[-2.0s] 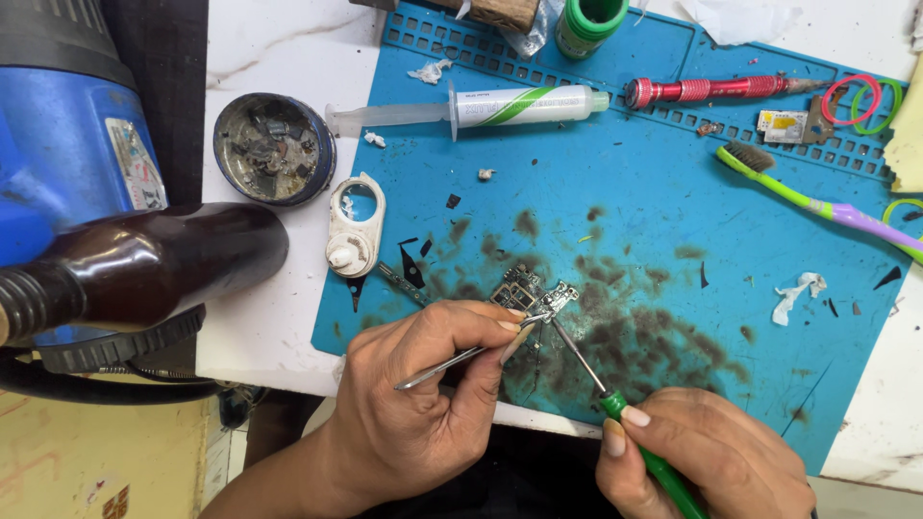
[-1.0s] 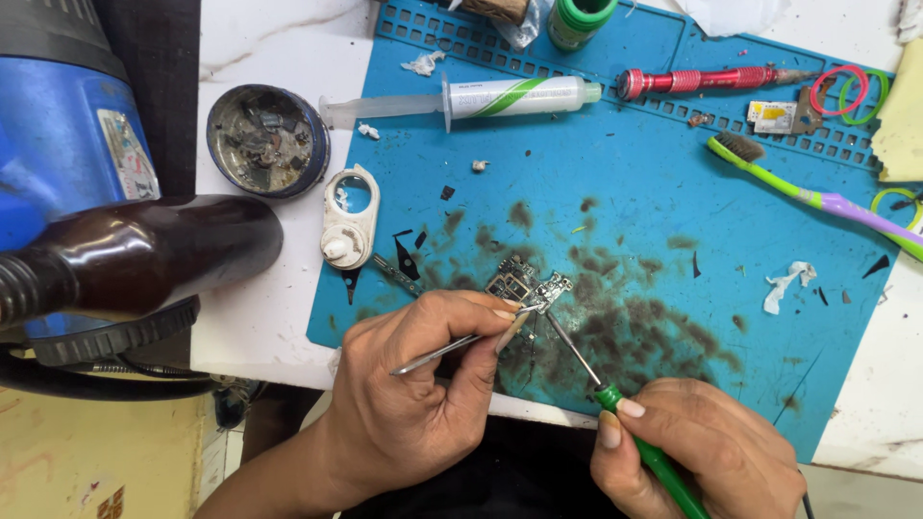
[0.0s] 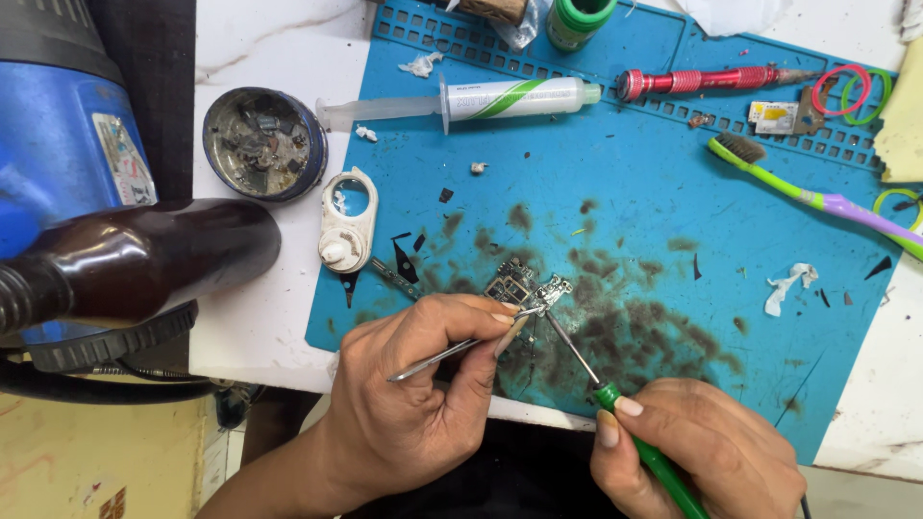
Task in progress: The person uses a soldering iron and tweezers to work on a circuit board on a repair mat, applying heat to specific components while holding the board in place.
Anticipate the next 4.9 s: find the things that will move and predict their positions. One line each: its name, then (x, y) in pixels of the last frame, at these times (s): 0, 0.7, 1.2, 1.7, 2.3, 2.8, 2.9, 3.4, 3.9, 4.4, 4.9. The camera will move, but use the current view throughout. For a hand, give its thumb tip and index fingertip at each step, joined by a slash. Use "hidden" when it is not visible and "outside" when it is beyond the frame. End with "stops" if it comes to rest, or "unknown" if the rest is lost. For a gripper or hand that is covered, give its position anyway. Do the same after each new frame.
green soldering iron: (614, 407) (615, 410) (619, 410) (632, 410) (661, 385) (674, 381) (669, 386) (679, 392) (681, 426) (651, 439) (618, 447)
metal tweezers: (466, 345) (466, 346) (464, 347) (465, 342) (469, 386) (438, 396) (439, 377) (438, 359) (436, 376) (445, 370) (447, 385)
small circuit board: (519, 297) (519, 297) (519, 297) (519, 297) (535, 317) (557, 365) (564, 358) (588, 378) (575, 364) stops
left hand: (500, 340)/(490, 322) (501, 342)/(491, 322) (501, 340)/(491, 323) (497, 343)/(485, 324) (514, 372)/(504, 354) (493, 398)/(474, 370) (486, 383)/(468, 360) (479, 365)/(466, 346) (471, 377)/(467, 366) (475, 375)/(464, 361) (476, 384)/(467, 372)
right hand: (611, 400)/(638, 397) (612, 398)/(640, 397) (614, 396)/(643, 397) (627, 404)/(654, 394) (580, 386)/(645, 350) (547, 426)/(665, 357) (559, 420)/(656, 356) (649, 391)/(648, 359) (658, 409)/(692, 376) (650, 437)/(672, 414) (618, 437)/(644, 428)

